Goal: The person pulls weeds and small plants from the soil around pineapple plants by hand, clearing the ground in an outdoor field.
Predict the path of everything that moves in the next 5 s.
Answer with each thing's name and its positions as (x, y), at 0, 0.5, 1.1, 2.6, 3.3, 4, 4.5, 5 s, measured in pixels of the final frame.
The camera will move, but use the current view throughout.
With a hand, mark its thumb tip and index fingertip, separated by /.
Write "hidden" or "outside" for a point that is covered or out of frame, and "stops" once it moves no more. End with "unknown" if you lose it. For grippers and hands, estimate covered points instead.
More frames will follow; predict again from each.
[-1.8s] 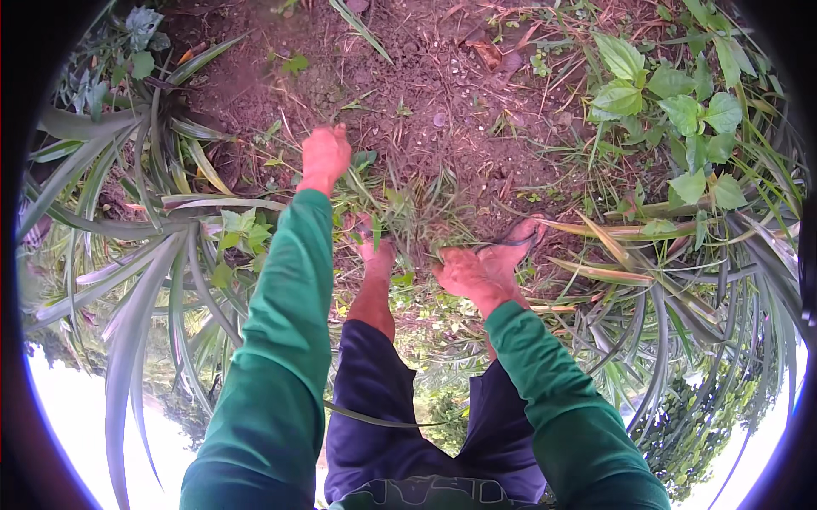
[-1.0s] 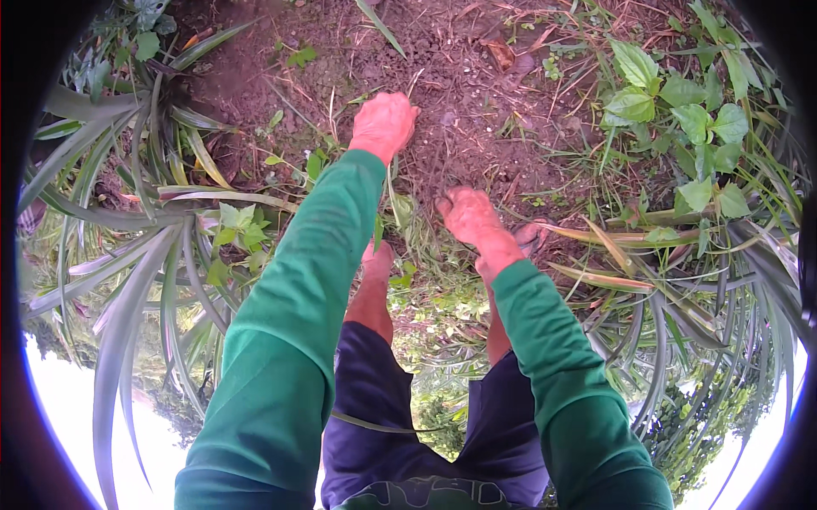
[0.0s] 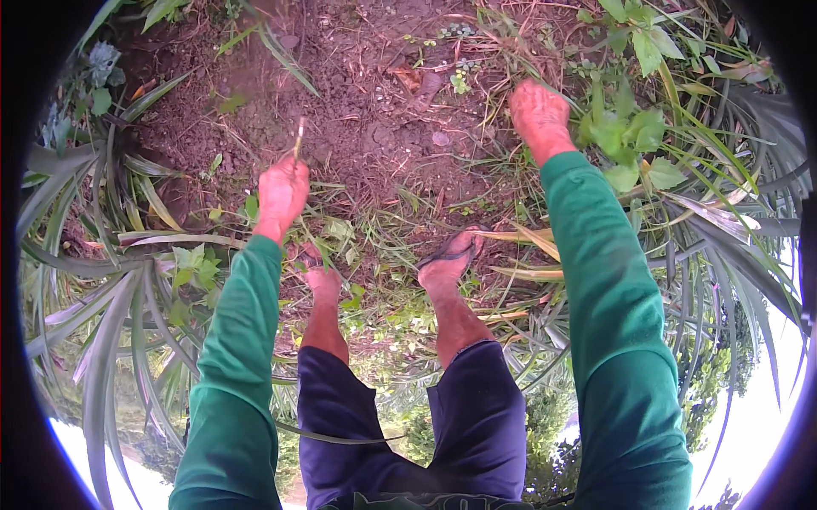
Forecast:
tall broad-leaved weed: (615, 134) (618, 160) (555, 189) hidden hidden hidden hidden hidden
long thin grass stalk: (294, 172) (328, 157) stops
small leafy weed with roots: hidden hidden hidden (543, 175) (464, 267) (446, 237) (454, 236) (466, 178)
left hand: (303, 162)/(297, 170) (361, 238)/(343, 215) (513, 154)/(490, 170) (411, 339)/(398, 316) (424, 334)/(414, 315) (425, 340)/(420, 319) (425, 335)/(418, 315) (428, 332)/(423, 311)
right hand: (514, 95)/(524, 95) (540, 97)/(559, 98) (532, 122)/(540, 129) (570, 164)/(581, 161) (461, 226)/(455, 188) (459, 219)/(466, 215) (438, 187)/(441, 187) (567, 165)/(567, 169)

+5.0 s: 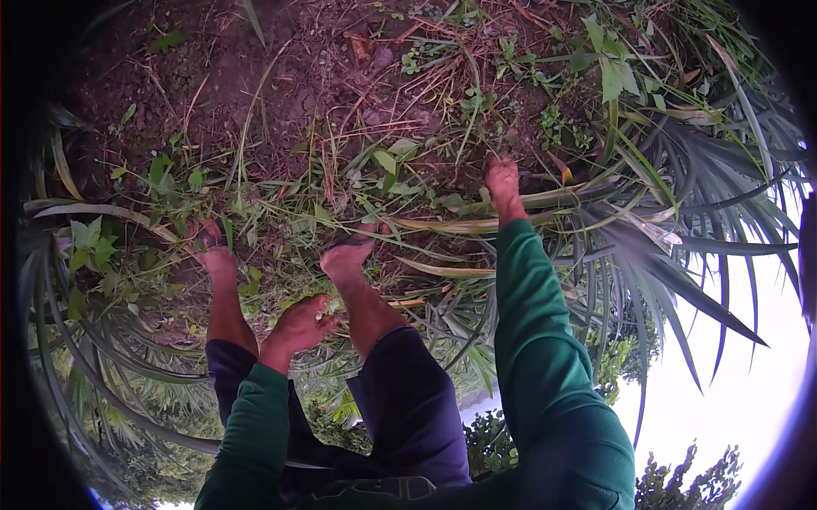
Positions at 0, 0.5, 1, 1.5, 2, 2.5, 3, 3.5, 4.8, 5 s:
left hand: (336, 322)/(327, 300) (333, 321)/(326, 299) (325, 315)/(317, 293) (319, 308)/(311, 287) (327, 303)/(319, 285) (319, 311)/(312, 291) (303, 332)/(294, 311) (239, 350)/(228, 324) (331, 355)/(302, 300) (480, 328)/(468, 214)
right hand: (483, 162)/(481, 166) (448, 197)/(451, 199) (517, 162)/(525, 152) (504, 168)/(510, 164) (529, 177)/(529, 170) (491, 143)/(484, 155) (408, 189)/(411, 195) (435, 63)/(435, 57) (383, 57)/(378, 52) (403, 48)/(425, 28)

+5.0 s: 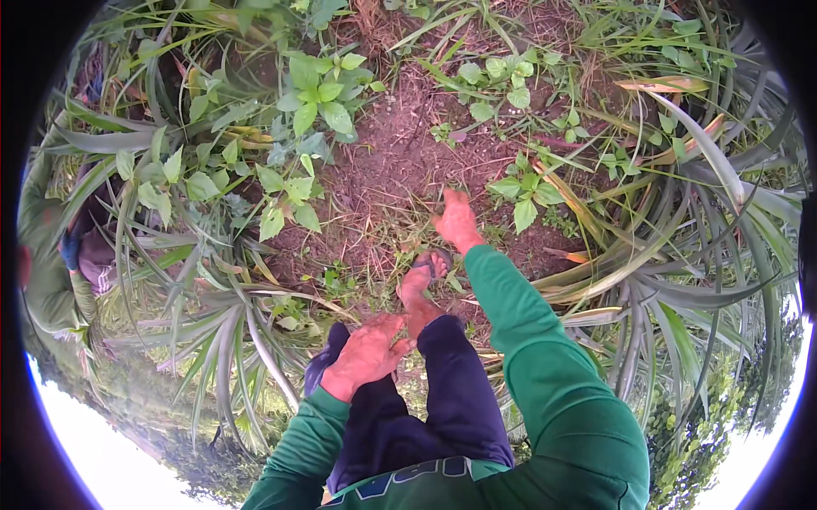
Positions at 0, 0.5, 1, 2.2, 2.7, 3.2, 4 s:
weed with rounded leaves: (499, 84) (499, 84) (499, 84) (523, 106) (522, 134) (474, 165) hidden
left hand: (406, 344)/(406, 318) (433, 300)/(432, 275) (435, 297)/(436, 273) (434, 286)/(434, 264) (424, 292)/(427, 270) (419, 302)/(424, 279) (417, 304)/(422, 282)
right hand: (438, 216)/(449, 196) (459, 174)/(465, 180) (449, 141)/(454, 140) (481, 83)/(497, 82) (476, 105)/(487, 110) (472, 104)/(476, 111) (465, 102)/(473, 91)

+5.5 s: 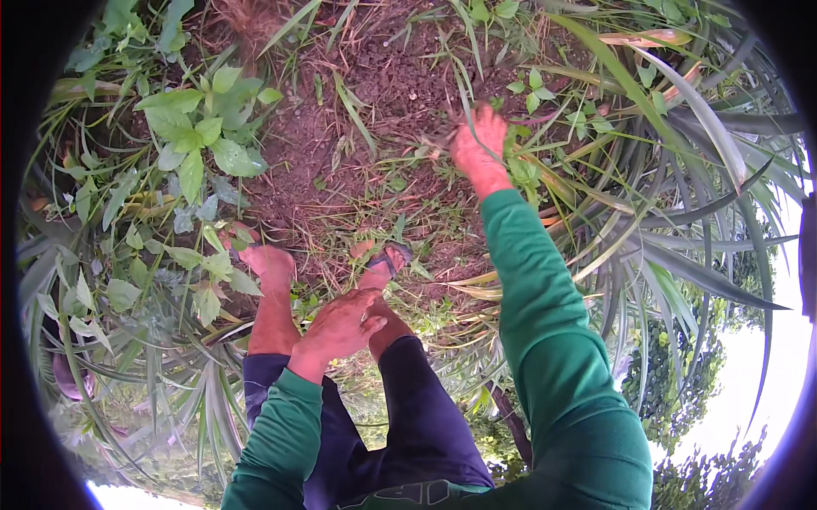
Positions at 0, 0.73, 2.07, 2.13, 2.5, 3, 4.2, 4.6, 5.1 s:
left hand: (379, 322)/(377, 295) (378, 321)/(372, 297) (371, 314)/(366, 290) (373, 313)/(369, 288) (368, 312)/(365, 287) (368, 316)/(365, 289) (372, 312)/(371, 288) (372, 317)/(371, 289) (361, 324)/(361, 295)
right hand: (453, 124)/(463, 121) (522, 119)/(526, 116) (498, 178)/(501, 177) (498, 170)/(503, 175) (491, 195)/(495, 198) (483, 190)/(487, 193) (496, 182)/(504, 186) (535, 163)/(551, 151) (534, 174)/(533, 161)

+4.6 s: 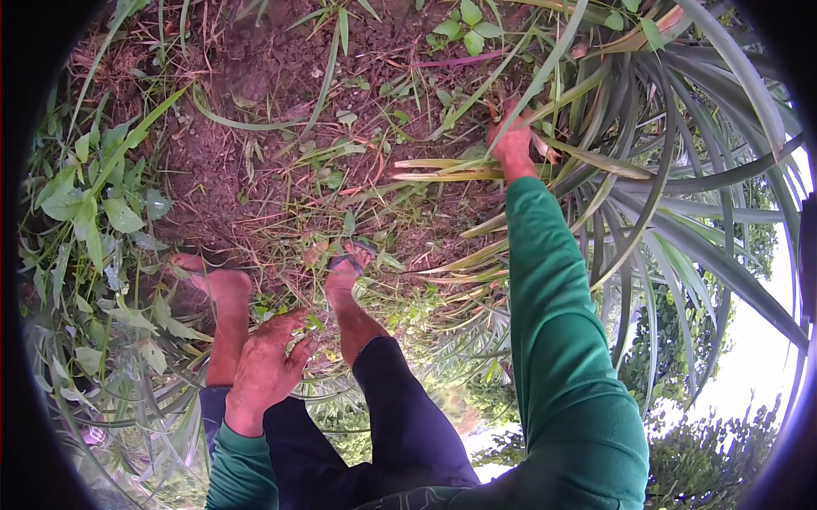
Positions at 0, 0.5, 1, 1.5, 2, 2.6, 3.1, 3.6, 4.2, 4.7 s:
large bright green leafy weed: (87, 204) (87, 204) (87, 204) (87, 204) (87, 204) (87, 204) (87, 204) (87, 204) (96, 189) (80, 258)
left hand: (309, 346)/(302, 315) (300, 355)/(293, 324) (299, 358)/(292, 327) (291, 362)/(282, 331) (286, 373)/(276, 336) (298, 361)/(285, 327) (316, 346)/(303, 317) (322, 337)/(309, 310) (173, 174)/(166, 141) (171, 220)/(172, 227)
right hand: (493, 123)/(510, 106) (492, 137)/(491, 122) (505, 77)/(508, 75) (504, 71)/(504, 55) (537, 54)/(543, 33) (522, 50)/(530, 48) (400, 76)/(407, 76) (346, 22)/(368, 30) (357, 192)/(361, 158) (323, 312)/(320, 294)

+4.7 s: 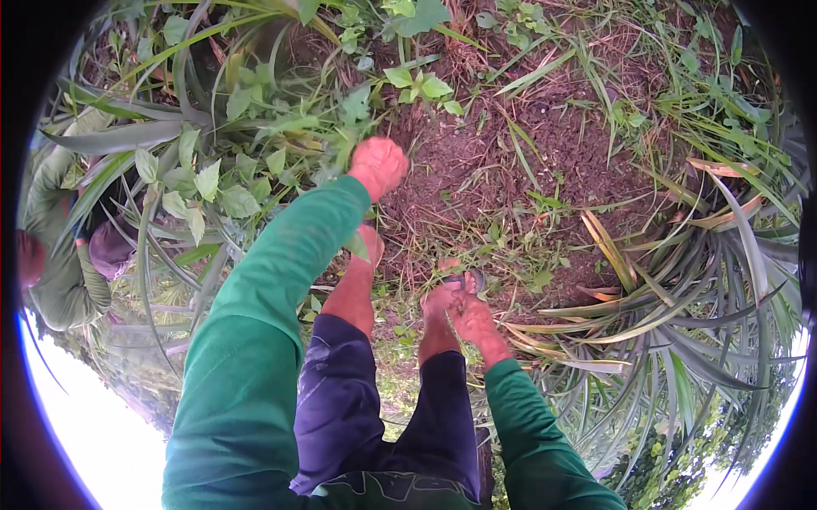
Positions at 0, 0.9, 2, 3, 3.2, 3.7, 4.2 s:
left hand: (395, 169)/(388, 173) (352, 147)/(349, 143) (457, 263)/(455, 246) (336, 176)/(333, 176) (351, 187)/(349, 184) (357, 193)/(352, 191) (286, 212)/(269, 192)
right hand: (452, 305)/(456, 292) (442, 331)/(447, 320) (432, 332)/(436, 326) (417, 327)/(423, 315) (417, 329)/(423, 317) (421, 330)/(424, 319) (396, 321)/(399, 310)

